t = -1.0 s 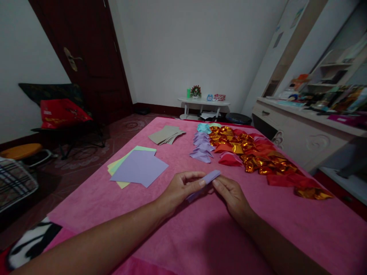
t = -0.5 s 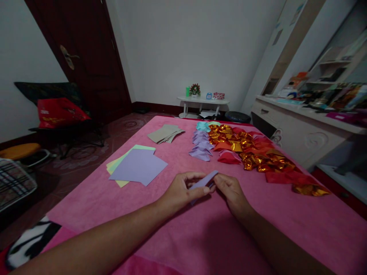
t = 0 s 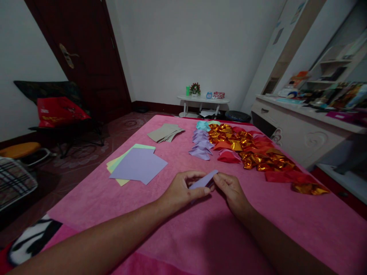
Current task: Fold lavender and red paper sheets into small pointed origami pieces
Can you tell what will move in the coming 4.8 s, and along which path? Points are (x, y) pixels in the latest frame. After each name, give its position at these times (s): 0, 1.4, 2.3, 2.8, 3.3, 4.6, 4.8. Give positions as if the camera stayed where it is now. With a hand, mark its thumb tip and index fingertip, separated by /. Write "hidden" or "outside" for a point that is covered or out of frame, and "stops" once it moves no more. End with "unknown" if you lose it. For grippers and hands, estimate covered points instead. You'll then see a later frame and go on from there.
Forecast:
lavender paper sheet: (204, 181) (191, 177) (193, 188) (193, 187) (192, 188) (196, 157) (195, 154)
left hand: (212, 192)/(212, 180) (194, 166)/(194, 154) (185, 207)/(189, 204) (182, 194)/(179, 195) (183, 199)/(183, 188) (198, 168)/(196, 166) (196, 165)/(195, 165)
right hand: (214, 175)/(211, 189) (209, 194)/(202, 194) (211, 203)/(208, 210) (207, 196)/(212, 202) (207, 196)/(210, 201) (209, 157)/(212, 160) (207, 159)/(208, 159)

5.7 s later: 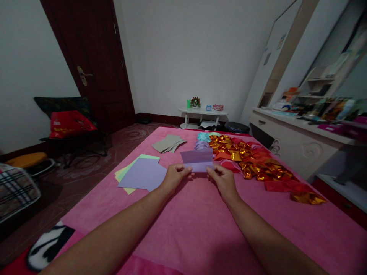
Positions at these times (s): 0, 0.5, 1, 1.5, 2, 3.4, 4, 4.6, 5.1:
left hand: (195, 168)/(194, 172) (195, 171)/(193, 174) (192, 166)/(191, 172) (193, 170)/(190, 162) (193, 170)/(190, 163) (190, 166)/(190, 167) stops

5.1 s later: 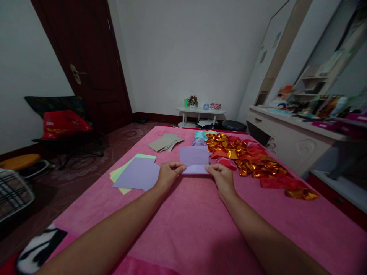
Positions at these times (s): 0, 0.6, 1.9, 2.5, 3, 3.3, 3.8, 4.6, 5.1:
lavender paper sheet: (195, 160) (195, 161) (191, 169) (193, 170) (193, 169) (192, 168) (189, 168) (192, 169) (192, 169)
left hand: (187, 167)/(185, 167) (186, 168)/(185, 169) (180, 175)/(185, 173) (182, 176)/(189, 176) (194, 179)/(192, 175) (196, 180)/(194, 174) (188, 182)/(191, 176) (190, 183)/(190, 175) (190, 181)/(190, 172)
right hand: (206, 167)/(208, 169) (206, 168)/(207, 170) (204, 177)/(199, 176) (205, 176)/(198, 175) (205, 177)/(198, 175) (204, 176)/(198, 175) (189, 179)/(190, 164) (199, 178)/(206, 163) (201, 175)/(203, 166)

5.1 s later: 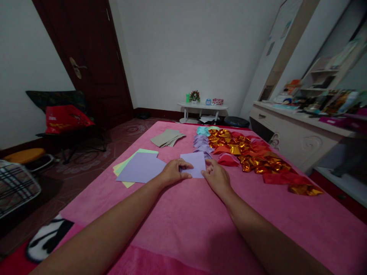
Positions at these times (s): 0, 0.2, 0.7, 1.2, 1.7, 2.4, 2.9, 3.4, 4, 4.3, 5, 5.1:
lavender paper sheet: (194, 164) (198, 156) (197, 149) (195, 153) (199, 153) (198, 156) (200, 156) (199, 159) (206, 155) (203, 156) (203, 172) (201, 173)
left hand: (192, 176)/(193, 167) (187, 160)/(182, 149) (195, 160)/(191, 163) (201, 165)/(199, 165) (187, 156)/(188, 163) (190, 158)/(187, 164) (193, 161)/(190, 163) (191, 159)/(188, 169) (195, 169)/(200, 160) (200, 174)/(206, 168) (188, 176)/(198, 180) (186, 179)/(196, 183)
right hand: (203, 170)/(205, 161) (207, 162)/(212, 154) (208, 160)/(209, 158) (201, 165)/(202, 172) (206, 163)/(208, 172) (207, 162)/(205, 167) (203, 164)/(204, 160) (200, 167)/(201, 166) (207, 161)/(208, 173) (203, 165)/(203, 175) (208, 170)/(204, 168) (209, 176)/(203, 170)

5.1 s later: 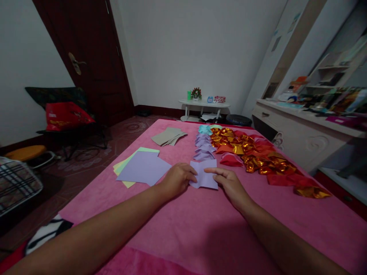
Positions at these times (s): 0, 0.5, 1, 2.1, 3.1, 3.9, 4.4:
lavender paper sheet: (204, 173) (205, 182) (203, 182) (198, 182) (201, 183) (202, 180) (203, 180)
left hand: (188, 179)/(198, 183) (190, 188)/(199, 189) (196, 202)/(198, 199) (187, 182)/(192, 162) (191, 181)/(191, 162) (192, 177)/(191, 162) (194, 163)/(193, 160)
right hand: (212, 177)/(205, 171) (223, 187)/(207, 181) (222, 183)/(213, 185) (200, 204)/(201, 197) (197, 205)/(197, 205) (213, 181)/(209, 185) (214, 170)/(214, 164)

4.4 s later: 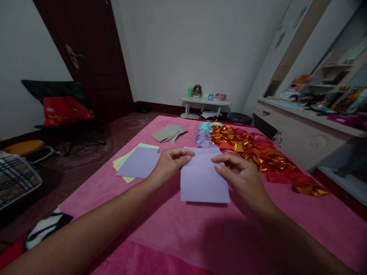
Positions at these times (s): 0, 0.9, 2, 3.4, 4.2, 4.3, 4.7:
lavender paper sheet: (204, 176) (200, 183) (202, 175) (205, 180) stops
left hand: (195, 159)/(194, 156) (199, 177)/(197, 167) (195, 172)/(194, 172) (197, 173)/(196, 174) stops
right hand: (216, 167)/(215, 161) (208, 179)/(207, 166) (212, 174)/(218, 173) (216, 172)/(218, 165) (216, 170)/(218, 168) (216, 170)/(218, 169) (217, 170)/(223, 168)

